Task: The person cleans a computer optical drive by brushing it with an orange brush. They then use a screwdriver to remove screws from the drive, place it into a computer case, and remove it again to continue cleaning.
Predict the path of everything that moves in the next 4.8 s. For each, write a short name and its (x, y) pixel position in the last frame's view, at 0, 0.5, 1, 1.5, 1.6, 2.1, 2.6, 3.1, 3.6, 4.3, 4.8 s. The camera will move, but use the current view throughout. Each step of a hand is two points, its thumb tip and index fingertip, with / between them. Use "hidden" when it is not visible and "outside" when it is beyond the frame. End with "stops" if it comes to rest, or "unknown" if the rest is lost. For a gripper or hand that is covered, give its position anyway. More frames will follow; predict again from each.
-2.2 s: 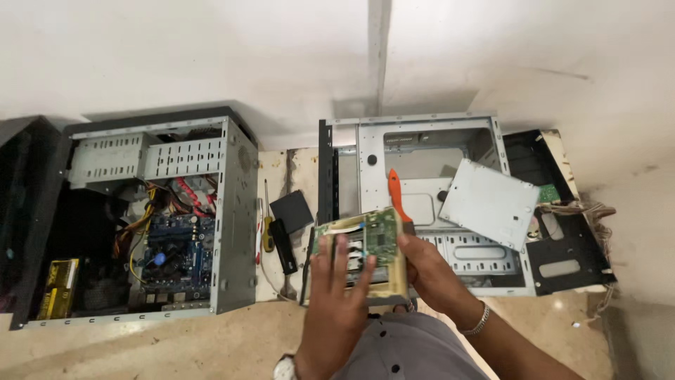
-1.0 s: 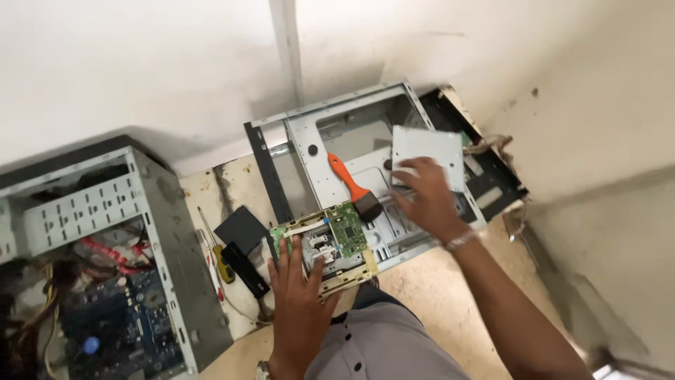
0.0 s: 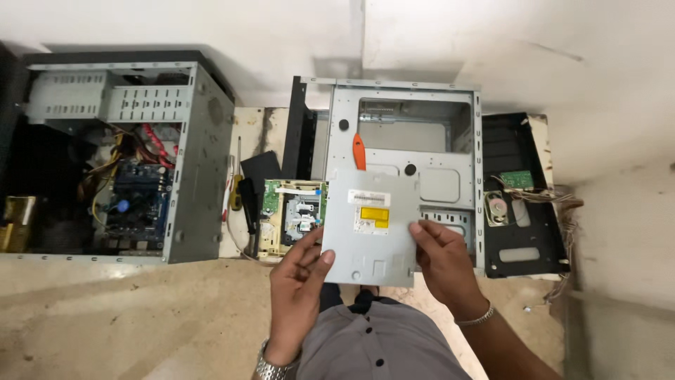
optical drive: (292, 220) (292, 220) (292, 220) (292, 220) (292, 220) (292, 220) (292, 220) (305, 223) (310, 217) (307, 217) (315, 224)
metal drive cover plate: (370, 227) (359, 247) (335, 242) (289, 250) (283, 253) (277, 287) (370, 286) (290, 222) (296, 216) (293, 218) (302, 226)
left hand: (331, 254)/(322, 228) (312, 253)/(308, 232) (289, 242)/(291, 225) (249, 245)/(265, 224) (249, 251)/(262, 227) (257, 289)/(279, 277) (266, 264)/(266, 264) (271, 226)/(262, 195) stops
right hand: (413, 227)/(400, 224) (418, 249)/(405, 243) (422, 244)/(407, 261) (389, 268)/(367, 272) (374, 277)/(354, 279) (354, 281)/(358, 261) (390, 318)/(389, 297) (318, 221)/(325, 199) (332, 217)/(339, 196) (334, 214)/(349, 206) (346, 225)/(370, 239)

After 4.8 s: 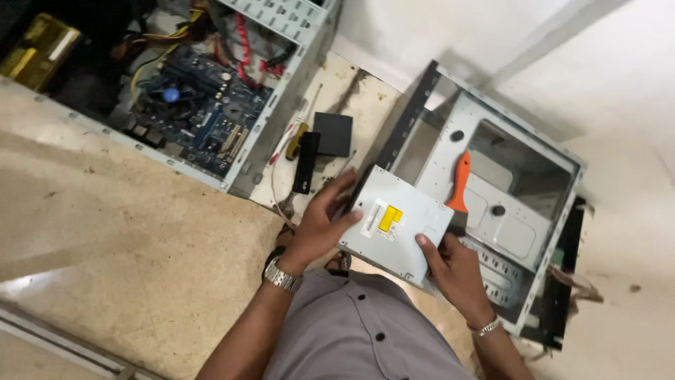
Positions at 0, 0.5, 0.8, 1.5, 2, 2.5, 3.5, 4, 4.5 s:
optical drive: (394, 224) (378, 237) (397, 252) (392, 275) (378, 265) (379, 259) (388, 241) (373, 244) (371, 208)
metal drive cover plate: (397, 225) (370, 251) hidden hidden hidden hidden hidden hidden (367, 221)
left hand: (365, 214)/(355, 173) (350, 232)/(328, 187) (350, 272)/(338, 226) (345, 302)/(326, 250) (373, 302)/(362, 250) (342, 281)/(330, 235) (331, 249)/(318, 201) (311, 244)/(304, 206) (333, 269)/(312, 202)
right hand: (420, 237)/(429, 258) (410, 261)/(415, 248) (439, 275)/(436, 234) (439, 296)/(416, 230) (372, 312)/(374, 243) (393, 299)/(406, 238) (399, 271)/(414, 223) (400, 281)/(420, 242) (404, 243)/(410, 222)

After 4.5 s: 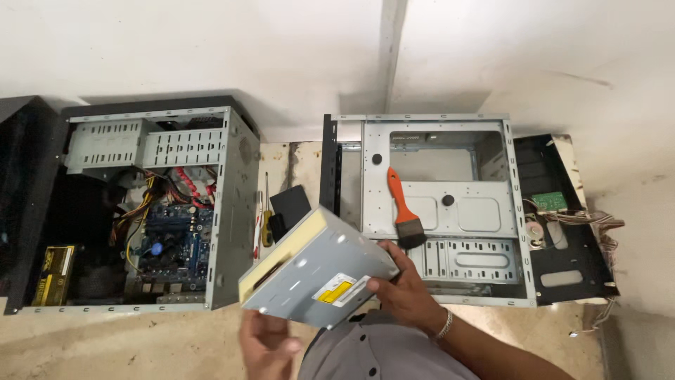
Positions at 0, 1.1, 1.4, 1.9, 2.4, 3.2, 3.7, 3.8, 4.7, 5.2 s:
optical drive: (316, 269) (304, 342) (255, 378) outside outside outside (239, 364) (241, 363) (194, 352) (256, 340)
metal drive cover plate: (329, 278) hidden hidden hidden hidden hidden outside (241, 378) (193, 360) (256, 346)
orange brush: (403, 209) (404, 329) outside outside outside outside outside outside outside (492, 235)
left hand: (300, 341)/(271, 288) (300, 374)/(298, 341) outside/(264, 366) outside outside outside (240, 376)/(229, 350) (241, 379)/(230, 357) (180, 375)/(167, 343) (222, 337)/(219, 317)
right hand: (367, 281)/(371, 257) (357, 354)/(351, 342) outside outside outside outside outside/(265, 368) outside/(277, 371) (273, 370)/(283, 356) (476, 249)/(502, 217)

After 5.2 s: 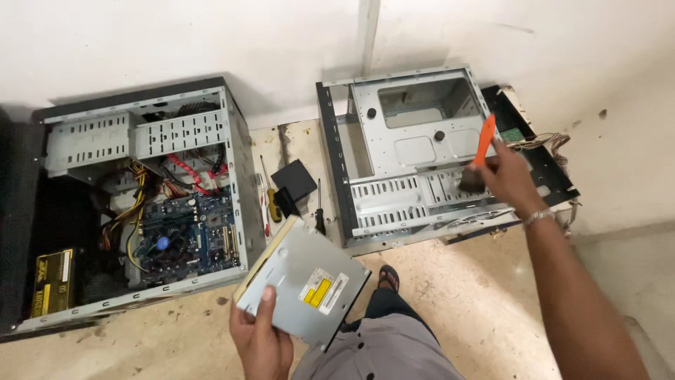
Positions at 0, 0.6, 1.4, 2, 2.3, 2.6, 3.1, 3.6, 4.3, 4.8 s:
optical drive: (303, 283) (357, 234) (398, 188) stops
metal drive cover plate: (306, 285) (358, 233) (399, 187) stops
orange brush: (481, 153) (470, 131) stops
black screwdriver: (320, 213) (320, 213) (320, 213) (320, 213) (312, 213) (310, 221) (351, 254) (391, 257) (459, 224) (481, 197)
left hand: (268, 289)/(255, 278) (317, 230)/(314, 222) (374, 161)/(345, 174) (328, 249)/(320, 256) (327, 236)/(324, 251) (323, 263)/(323, 282) (312, 236)/(303, 232) (316, 237)/(317, 235) (319, 235)/(313, 226) (380, 254)/(380, 252)
right hand: (471, 167)/(485, 137) (446, 186)/(432, 173) (419, 212)/(438, 221) (423, 195)/(426, 182) (350, 249)/(347, 235) (335, 270)/(308, 244) (359, 284)/(358, 254) (398, 291)/(399, 259) (459, 269)/(456, 238) (495, 222)/(494, 209)

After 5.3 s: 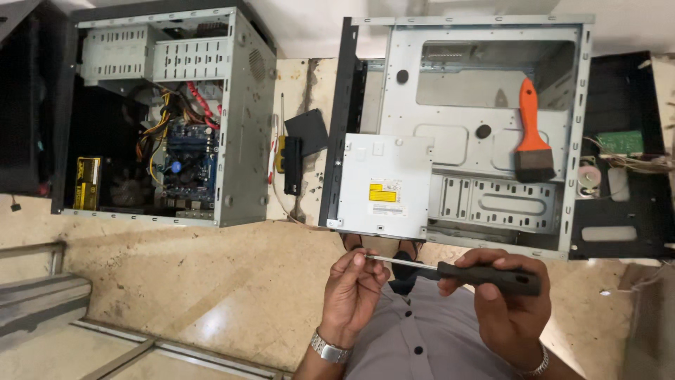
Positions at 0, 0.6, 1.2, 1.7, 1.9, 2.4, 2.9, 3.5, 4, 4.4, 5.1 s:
optical drive: (385, 187) (385, 187) (385, 187) (359, 179) (353, 175) (349, 173) (346, 171) (394, 183) (395, 183) (399, 184) (401, 204)
metal drive cover plate: (385, 187) (385, 187) (385, 187) (356, 179) (350, 176) (345, 173) (342, 172) (392, 183) (392, 183) (396, 183) (399, 203)
black screwdriver: (464, 275) (468, 262) (349, 231) (318, 226) (318, 219) (317, 226) (316, 228) (325, 231) (347, 237) (369, 240) (379, 237)
left hand: (363, 257)/(369, 253) (376, 268)/(371, 258) (348, 218)/(345, 213) (325, 242)/(331, 203) (335, 239)/(335, 217) (327, 237)/(340, 220) (323, 253)/(340, 226) (361, 245)/(374, 204) (365, 237)/(370, 201) (373, 237)/(366, 198) (318, 195)/(317, 199)
right hand: (487, 286)/(500, 270) (490, 256)/(490, 252) (354, 240)/(368, 218) (336, 235)/(328, 194) (320, 231)/(326, 195) (322, 236)/(328, 199) (317, 237)/(322, 201) (325, 247)/(324, 215) (352, 263)/(352, 237) (372, 251)/(380, 239) (391, 259)/(394, 240)

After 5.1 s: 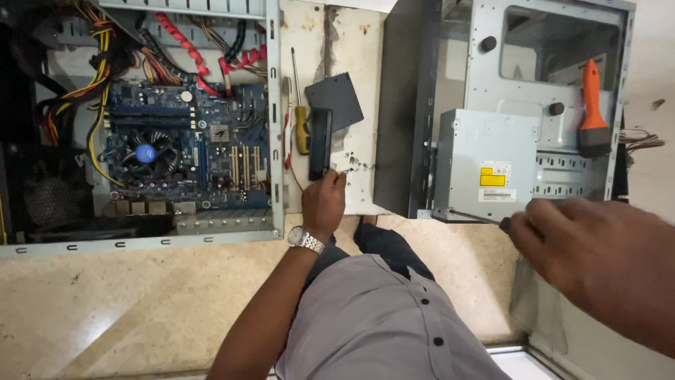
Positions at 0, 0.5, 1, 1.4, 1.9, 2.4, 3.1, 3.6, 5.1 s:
black screwdriver: (503, 224) (507, 213) (522, 211) (354, 174) (365, 136) (365, 136) (365, 136) (365, 136) hidden
yellow screwdriver: (301, 116) (301, 116) (301, 116) (301, 116) (301, 116) (300, 97) (557, 265) (512, 213) outside
left hand: (344, 176)/(341, 181) (354, 179)/(354, 180) (435, 235)/(436, 233) (331, 228)/(329, 228) (312, 249)/(312, 252) (321, 266)/(322, 265) (440, 213)/(445, 196) (441, 200)/(437, 195) (530, 255)/(529, 247)
right hand: (530, 246)/(530, 226) (551, 224)/(534, 220) (540, 237)/(540, 214) (351, 203)/(350, 176) (316, 163)/(307, 138) (294, 143)/(291, 129) (507, 262)/(510, 278) (478, 222)/(504, 202) outside

